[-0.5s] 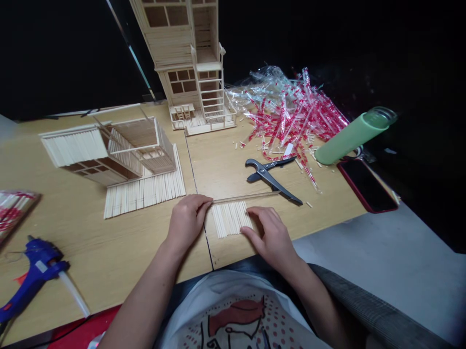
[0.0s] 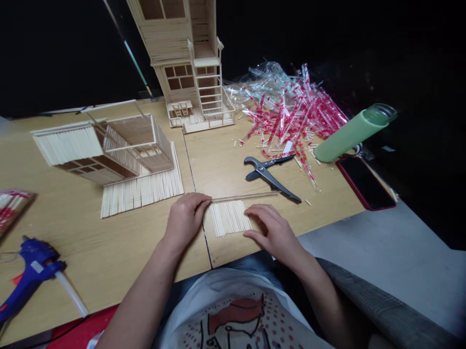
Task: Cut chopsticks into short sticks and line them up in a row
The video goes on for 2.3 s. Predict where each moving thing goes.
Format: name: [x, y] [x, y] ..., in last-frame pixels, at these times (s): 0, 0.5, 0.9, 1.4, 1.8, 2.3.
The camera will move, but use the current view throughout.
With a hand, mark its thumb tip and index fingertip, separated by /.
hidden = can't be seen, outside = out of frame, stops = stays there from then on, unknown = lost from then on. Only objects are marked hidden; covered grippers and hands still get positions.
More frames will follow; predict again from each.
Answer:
right hand: [244, 230]/[245, 214] [248, 226]/[247, 209] [250, 196]/[247, 195] [250, 195]/[249, 198] stops

